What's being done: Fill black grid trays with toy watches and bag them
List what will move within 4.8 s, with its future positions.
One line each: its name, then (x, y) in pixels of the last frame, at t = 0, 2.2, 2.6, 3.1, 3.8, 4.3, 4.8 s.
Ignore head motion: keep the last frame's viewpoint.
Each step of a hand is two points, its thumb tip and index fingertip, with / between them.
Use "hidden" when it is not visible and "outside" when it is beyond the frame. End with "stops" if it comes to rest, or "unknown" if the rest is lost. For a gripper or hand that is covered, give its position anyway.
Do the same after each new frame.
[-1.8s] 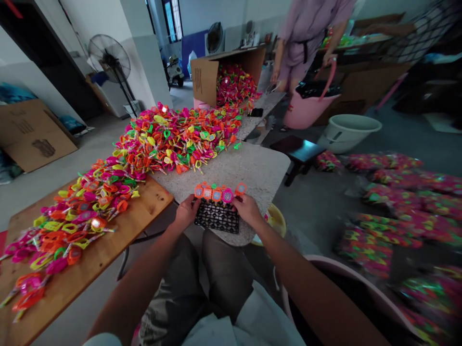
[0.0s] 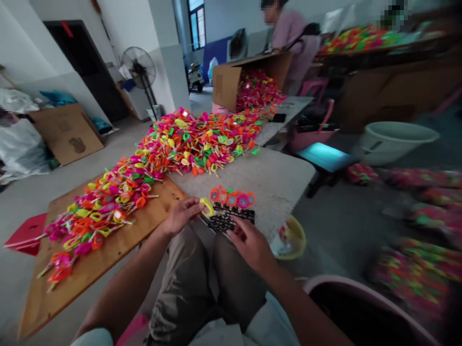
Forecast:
yellow toy watch: (207, 207) (253, 201) stops
orange toy watch: hidden (153, 187) (231, 206) (275, 225) (268, 199) (259, 199) (255, 197)
left hand: (204, 204)/(204, 210) (156, 198)/(160, 193) (220, 225)/(231, 220) (251, 242)/(267, 241) (213, 208)/(211, 200) (205, 206)/(208, 201) (163, 188)/(162, 191)
right hand: (231, 230)/(230, 218) (255, 226)/(254, 223) (224, 240)/(225, 235) (256, 240)/(256, 245) (255, 210)/(253, 214) (253, 212)/(251, 214) (257, 226)/(255, 223)

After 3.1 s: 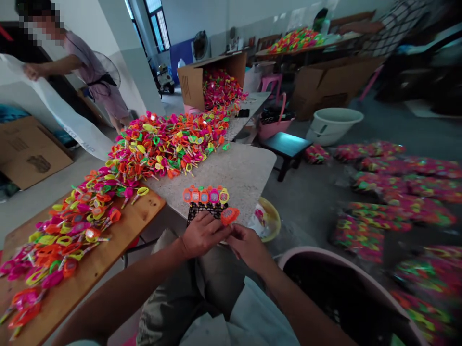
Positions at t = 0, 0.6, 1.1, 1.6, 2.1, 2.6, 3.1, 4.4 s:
orange toy watch: (230, 215) (233, 192) (227, 192) (223, 189) stops
yellow toy watch: (142, 191) (142, 191) (142, 191) (142, 191) (205, 213) (197, 206) (198, 208) (190, 208)
left hand: (221, 234)/(234, 230) (189, 208)/(187, 201) (182, 208)/(184, 203) (137, 198)/(137, 201) (194, 228)/(195, 223) (191, 226)/(192, 218) (192, 223)/(194, 218) (113, 221)/(111, 221)
right hand: (224, 232)/(226, 236) (227, 203)/(227, 208) (226, 206)/(225, 207) (229, 218)/(228, 215) (192, 224)/(194, 227) (192, 214)/(195, 217) (195, 216)/(197, 219) (195, 217)/(198, 219)

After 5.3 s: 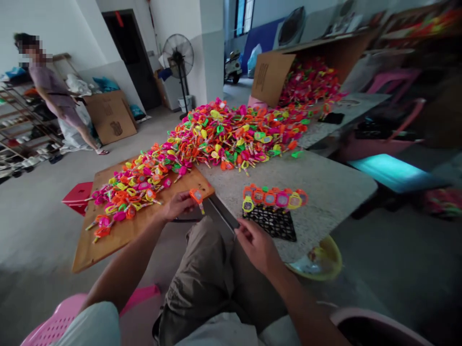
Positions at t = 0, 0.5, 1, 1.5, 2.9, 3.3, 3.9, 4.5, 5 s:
orange toy watch: (197, 195) (276, 215) (260, 202) stops
pink toy watch: hidden hidden hidden hidden (182, 172) (188, 168) (281, 212) (269, 208) (261, 204)
left hand: (196, 200)/(199, 202) (240, 214)/(241, 206) (249, 206)/(251, 197) (249, 208)/(249, 199) (180, 182)/(180, 178) (186, 182)/(187, 182) (246, 223)/(248, 221) (246, 214)/(247, 214) (245, 214)/(247, 213)
right hand: (238, 230)/(235, 221) (257, 220)/(253, 218) (251, 209)/(248, 209) (251, 210)/(250, 211) (255, 226)/(253, 221) (261, 227)/(257, 223) (267, 220)/(265, 218) (258, 213)/(259, 219) (256, 214)/(259, 217)

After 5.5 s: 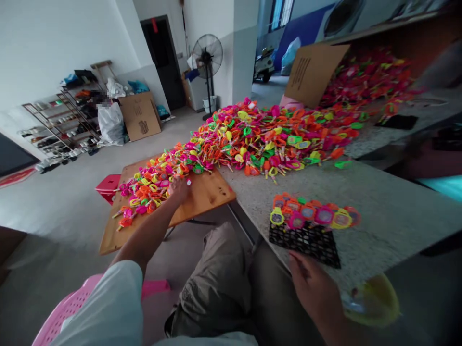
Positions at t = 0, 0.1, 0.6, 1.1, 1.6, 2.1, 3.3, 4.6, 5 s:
pink toy watch: (188, 182) (190, 180) (307, 243) (323, 226) (312, 222) (308, 222) (297, 221) stops
orange toy watch: hidden hidden hidden hidden hidden hidden hidden (318, 240) (318, 231)
left hand: (189, 183)/(188, 181) (189, 183)/(189, 182) (299, 250)/(298, 247) (307, 225)/(311, 212) (303, 226)/(312, 219) (302, 229)/(312, 224) (183, 180)/(182, 175) (299, 233)/(290, 226) (300, 228)/(301, 213)
right hand: (291, 259)/(288, 252) (288, 258)/(284, 252) (287, 253)/(281, 246) (307, 230)/(301, 231) (299, 228)/(296, 229) (296, 228)/(294, 229) (295, 257)/(290, 251) (304, 248)/(301, 246) (305, 236)/(301, 238)

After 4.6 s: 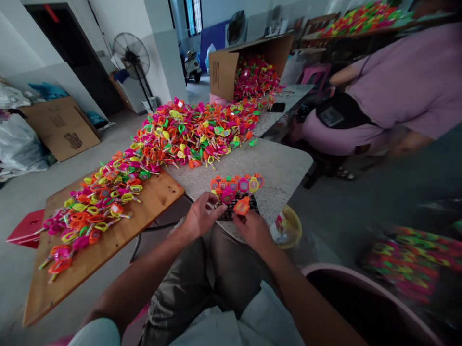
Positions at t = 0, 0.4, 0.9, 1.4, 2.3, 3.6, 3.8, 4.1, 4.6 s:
orange toy watch: (242, 206) (243, 198) (239, 198) (236, 198) stops
yellow toy watch: hidden hidden hidden hidden hidden (241, 211) (261, 198) (246, 194) (244, 193)
left hand: (224, 206)/(218, 202) (228, 201)/(226, 189) (222, 220)/(220, 214) (225, 206)/(221, 208) (170, 205)/(172, 203) (235, 229)/(230, 225) (220, 216)/(217, 215) (216, 208)/(213, 205) (216, 205)/(216, 203)
right hand: (235, 215)/(234, 215) (236, 205)/(235, 209) (233, 206)/(233, 208) (231, 206)/(232, 208) (237, 214)/(235, 210) (237, 221)/(232, 220) (247, 204)/(244, 203) (239, 201)/(238, 205) (239, 201)/(237, 202)

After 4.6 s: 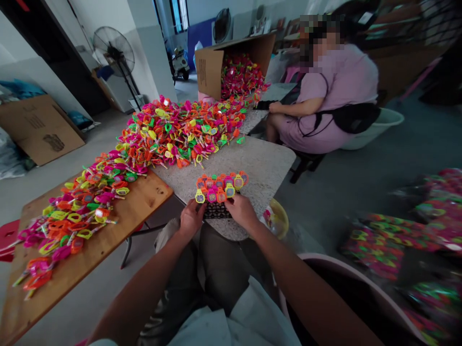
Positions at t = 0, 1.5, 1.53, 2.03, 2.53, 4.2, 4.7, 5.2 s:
pink toy watch: hidden (115, 192) (115, 192) (127, 199) (200, 228) (227, 194) stops
left hand: (204, 205)/(204, 203) (115, 196)/(118, 193) (115, 196)/(118, 193) (133, 196)/(133, 193) (193, 239)/(198, 231) unknown
right hand: (225, 199)/(225, 200) (225, 226)/(225, 222) (225, 226)/(224, 222) (202, 231)/(202, 227) (205, 244)/(208, 251) (233, 211)/(241, 216) (230, 208)/(233, 210) (224, 234)/(220, 228)

